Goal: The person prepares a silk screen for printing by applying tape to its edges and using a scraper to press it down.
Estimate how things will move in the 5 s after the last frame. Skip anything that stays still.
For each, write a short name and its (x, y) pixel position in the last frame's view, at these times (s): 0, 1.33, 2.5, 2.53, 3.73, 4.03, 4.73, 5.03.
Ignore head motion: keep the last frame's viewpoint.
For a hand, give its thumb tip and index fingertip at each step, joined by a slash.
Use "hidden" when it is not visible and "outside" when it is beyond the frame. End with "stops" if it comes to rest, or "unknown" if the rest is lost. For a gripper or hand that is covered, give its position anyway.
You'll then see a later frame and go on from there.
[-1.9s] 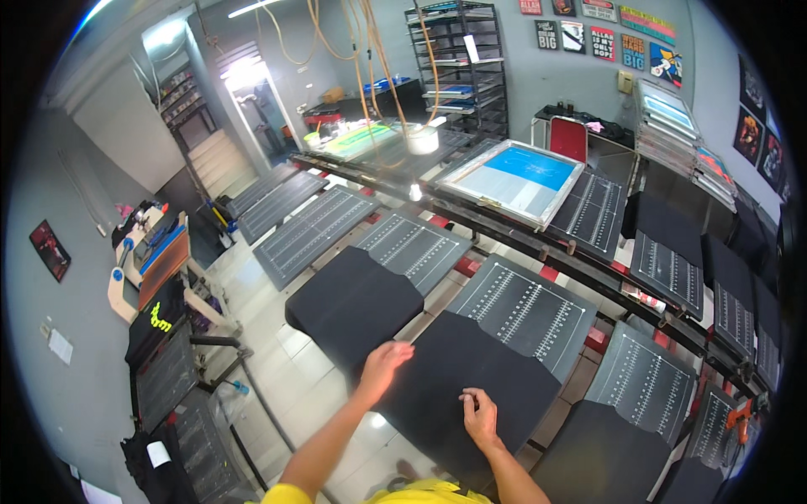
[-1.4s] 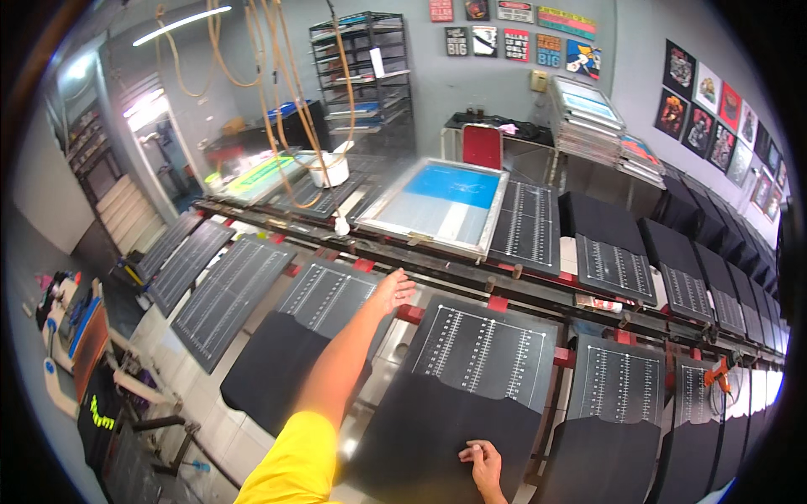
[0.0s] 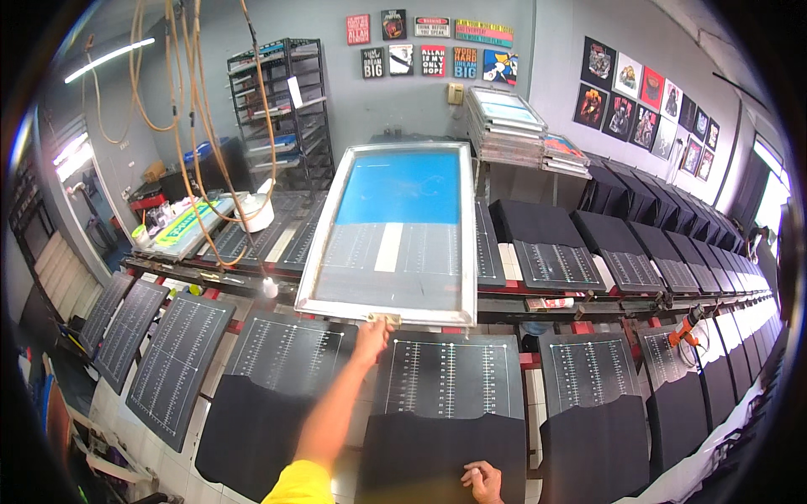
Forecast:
aluminium silk screen frame with blue stencil: (397, 224) (662, 415) (467, 308) (460, 314) (440, 417) (435, 416) (414, 389) (431, 395)
left hand: (383, 316)/(390, 331) (391, 467)/(382, 466) (295, 489)/(314, 455) (288, 488)/(308, 459) (326, 438)/(338, 454) (324, 436)/(333, 450) (304, 416)/(290, 411) (373, 382)/(363, 379)

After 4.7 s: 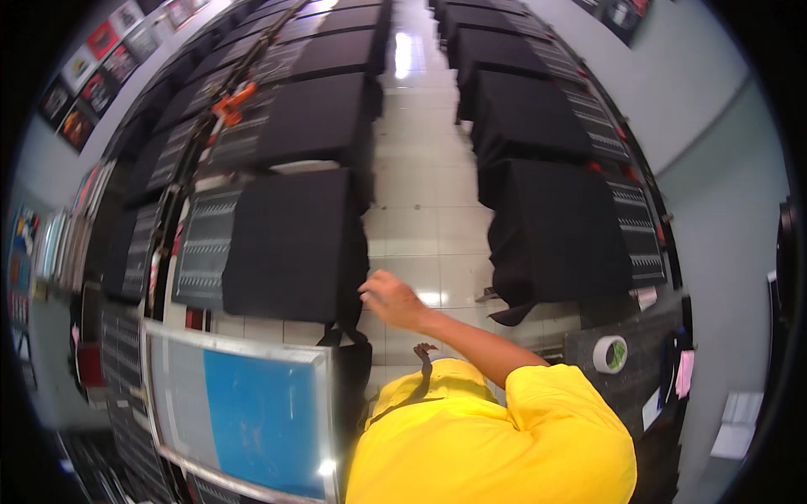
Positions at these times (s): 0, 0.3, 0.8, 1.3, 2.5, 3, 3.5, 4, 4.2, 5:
roll of clear tape with green core: (610, 354) (610, 354) (607, 355) (455, 312) (341, 472) outside outside outside outside outside
left hand: outside (209, 460)/(212, 465) (307, 354)/(313, 353) (403, 364)/(387, 331) (369, 443)/(366, 429) outside/(345, 495) outside outside outside outside
right hand: (366, 299)/(366, 293) (574, 265)/(576, 265) (597, 359)/(610, 357) (485, 305)/(487, 293) (326, 423)/(337, 424) (300, 446)/(309, 474) outside outside outside (329, 498)/(332, 495)

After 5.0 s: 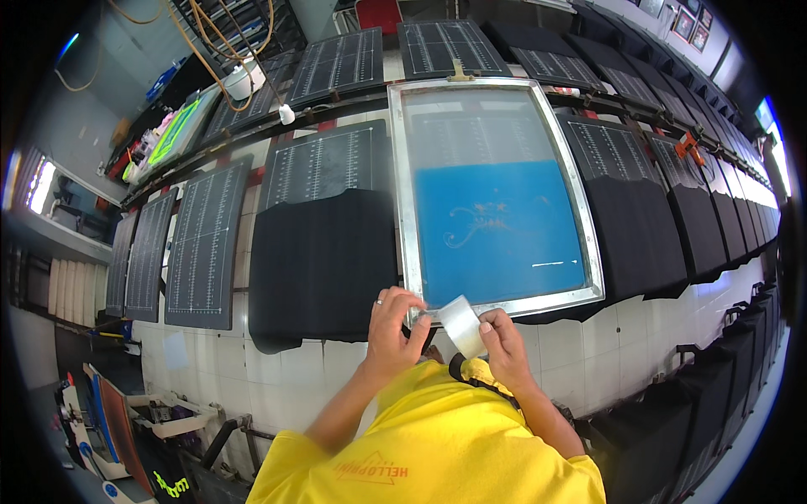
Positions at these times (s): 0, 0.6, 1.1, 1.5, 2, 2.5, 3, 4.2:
roll of clear tape with green core: (462, 328) (448, 340) (451, 344) (442, 337) (441, 339) (446, 340) (441, 328) (440, 333)
left hand: (425, 317)/(431, 303) (430, 314)/(442, 313) (440, 325)/(445, 318) (420, 305)/(435, 312) (411, 305)/(430, 314) (426, 318)/(434, 319) (448, 361)/(431, 345) (468, 374)/(444, 360)
right hand: (480, 327)/(478, 328) (469, 350)/(460, 342) (467, 343)/(460, 345) (466, 350)/(453, 344) (467, 351)/(460, 350) (467, 346)/(460, 346) (467, 344)/(469, 315) (475, 338)/(477, 325)

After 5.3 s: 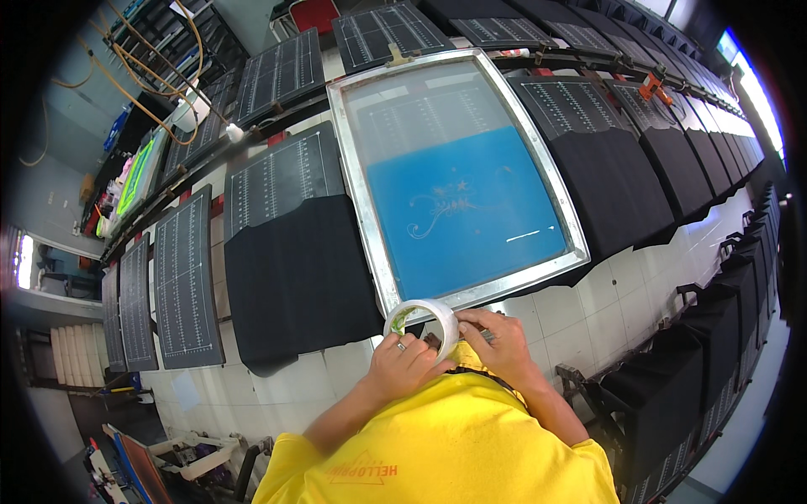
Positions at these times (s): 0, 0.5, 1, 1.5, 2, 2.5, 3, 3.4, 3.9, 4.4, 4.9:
roll of clear tape with green core: (421, 331) (427, 345) (435, 342) (376, 335) (387, 321) (385, 314) (334, 460) (367, 411) (269, 290) (273, 307) (275, 304)
strip of clear tape: hidden hidden hidden (490, 303) (492, 290) (503, 283) (711, 420) (718, 399) (707, 419) (710, 407) (676, 400)
left hand: (451, 364)/(430, 356) (448, 384)/(427, 371) (452, 383)/(432, 358) (390, 344)/(375, 333) (401, 323)/(383, 319) (400, 321)/(377, 318) outside (354, 456)/(277, 419) (286, 291)/(274, 289) (290, 307)/(277, 302) outside
right hand: (461, 328)/(458, 312) (465, 350)/(468, 340) (471, 341)/(476, 337) (572, 273)/(575, 278) (576, 257)/(581, 260) (613, 251)/(614, 255) (747, 313)/(748, 297) (750, 333)/(754, 312) (751, 354)/(761, 324) (745, 310)/(756, 298) unknown

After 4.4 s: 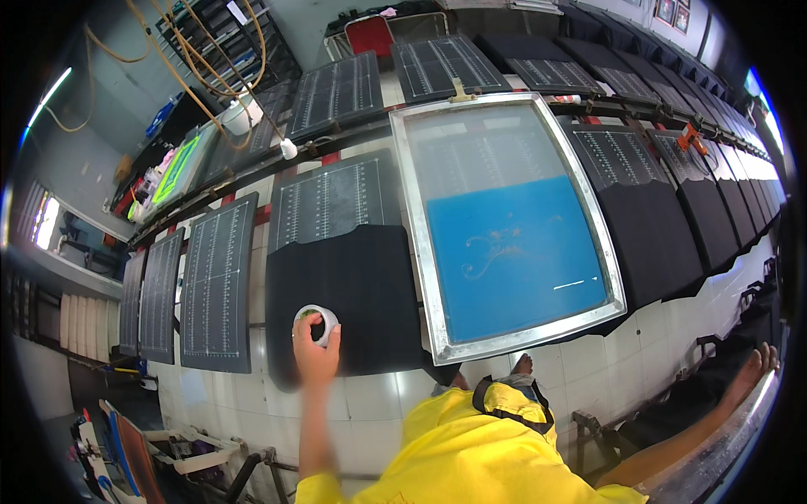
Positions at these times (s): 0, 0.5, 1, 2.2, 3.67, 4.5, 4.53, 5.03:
strip of clear tape: (719, 454) (691, 445) (637, 424) (531, 332) (531, 325) stops
left hand: (337, 330)/(324, 322) outside (524, 456)/(502, 451) (441, 348)/(434, 354) (448, 341)/(438, 344) stops

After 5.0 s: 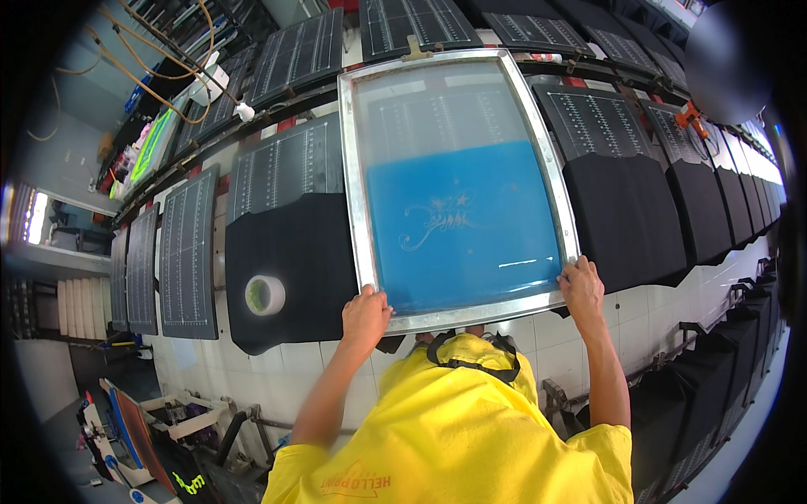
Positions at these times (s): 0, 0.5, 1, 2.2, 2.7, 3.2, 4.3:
right hand: (562, 279)/(567, 276) (563, 278)/(568, 275) (586, 267)/(591, 269) (562, 279)/(567, 276) (562, 279)/(566, 276) (562, 278)/(566, 276) (565, 281)/(571, 280)

